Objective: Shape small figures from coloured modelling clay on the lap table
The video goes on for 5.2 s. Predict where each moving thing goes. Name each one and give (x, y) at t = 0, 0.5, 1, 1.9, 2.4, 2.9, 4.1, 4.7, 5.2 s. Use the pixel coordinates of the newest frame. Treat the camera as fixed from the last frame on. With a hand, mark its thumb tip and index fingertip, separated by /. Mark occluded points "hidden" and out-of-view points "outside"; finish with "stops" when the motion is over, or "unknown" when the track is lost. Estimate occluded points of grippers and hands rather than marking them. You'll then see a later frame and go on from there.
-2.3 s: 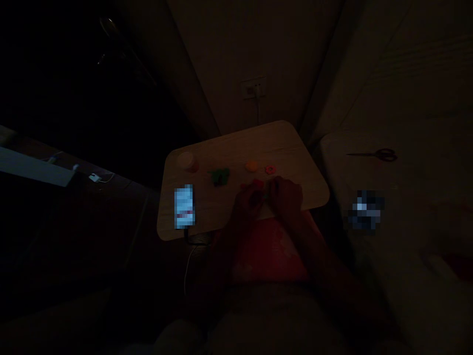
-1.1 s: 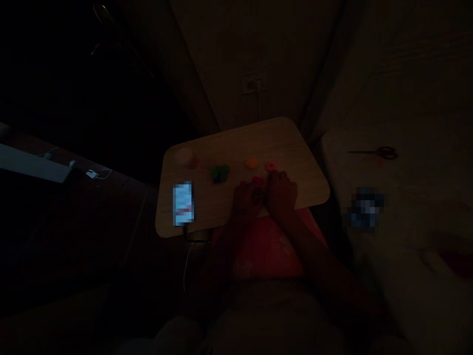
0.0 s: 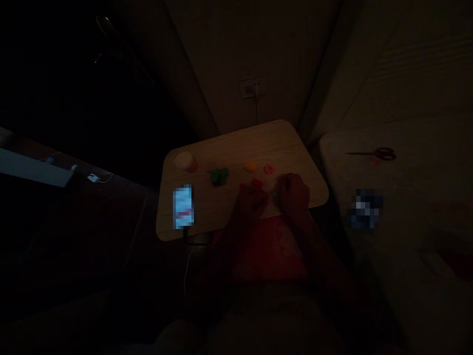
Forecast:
green plastic modelling tool: (275, 195) (275, 196) (273, 197) (267, 198) (266, 196) (267, 198) (268, 197) (262, 199) (261, 198)
right hand: (284, 181)/(280, 181) (283, 181)/(280, 181) (280, 183)/(277, 182) (276, 185)/(275, 179) (276, 183)/(275, 175) (280, 183)/(279, 176) (279, 182)/(275, 180) (272, 184)/(270, 182) (270, 183)/(269, 178)

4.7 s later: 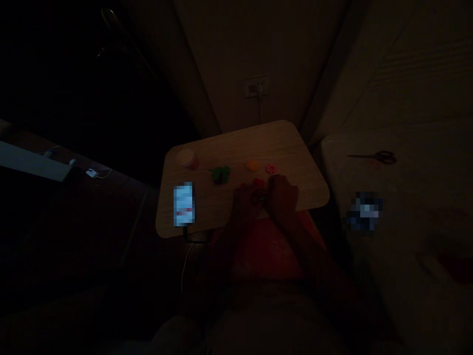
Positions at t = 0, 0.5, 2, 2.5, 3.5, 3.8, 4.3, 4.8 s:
green plastic modelling tool: (262, 198) (261, 197) (267, 194) (274, 189) (263, 194) (262, 196) (272, 192) (262, 195)
right hand: (272, 184)/(271, 182) (271, 183)/(270, 178) (278, 183)/(274, 177) (283, 182)/(279, 178) (274, 182)/(271, 177) (273, 182)/(270, 176) (282, 180)/(277, 176) (273, 181)/(269, 179)

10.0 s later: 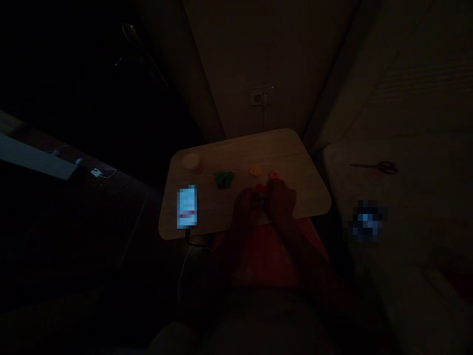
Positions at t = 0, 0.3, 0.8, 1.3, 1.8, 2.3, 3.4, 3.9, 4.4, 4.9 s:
green plastic modelling tool: (263, 201) (264, 200) hidden hidden hidden hidden (267, 200) stops

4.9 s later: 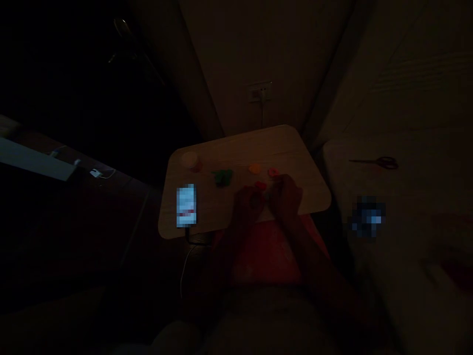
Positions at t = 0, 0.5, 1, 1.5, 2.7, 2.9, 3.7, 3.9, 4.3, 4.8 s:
green plastic modelling tool: (268, 196) (274, 194) (277, 193) (280, 188) (267, 196) (268, 196) (277, 200) (271, 198) (267, 202) (268, 204)
left hand: (263, 200)/(262, 197) (264, 196)/(261, 192) (268, 202)/(263, 197) (266, 206)/(263, 195) (253, 210)/(265, 202) (252, 209)/(265, 201) (254, 213)/(263, 200) stops
right hand: (279, 185)/(274, 180) (283, 183)/(279, 180) (282, 181)/(283, 184) (286, 186)/(288, 195) (272, 198)/(270, 200) (272, 197)/(270, 199) (286, 202)/(282, 202) (277, 204)/(273, 203) (273, 208)/(269, 210) (272, 208)/(270, 214)

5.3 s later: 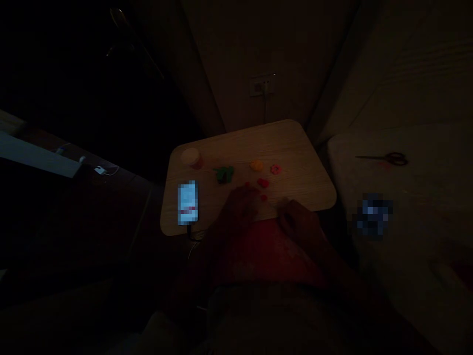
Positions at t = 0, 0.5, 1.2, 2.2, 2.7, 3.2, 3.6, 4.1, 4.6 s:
green plastic modelling tool: (281, 206) (271, 199) (274, 203) (272, 195) (268, 200) (272, 197) stops
left hand: (255, 211)/(260, 192) (255, 208)/(266, 197) (257, 209)/(265, 195) (259, 209)/(267, 198) (259, 210)/(268, 200) (258, 206)/(262, 195) (265, 199)/(265, 196) (208, 200)/(198, 193) (206, 197)/(200, 190)
right hand: (281, 213)/(278, 215) (272, 205)/(271, 208) (277, 209)/(276, 212) (278, 201)/(278, 205) (272, 205)/(272, 211) (277, 202)/(277, 206) (281, 200)/(279, 201) stops

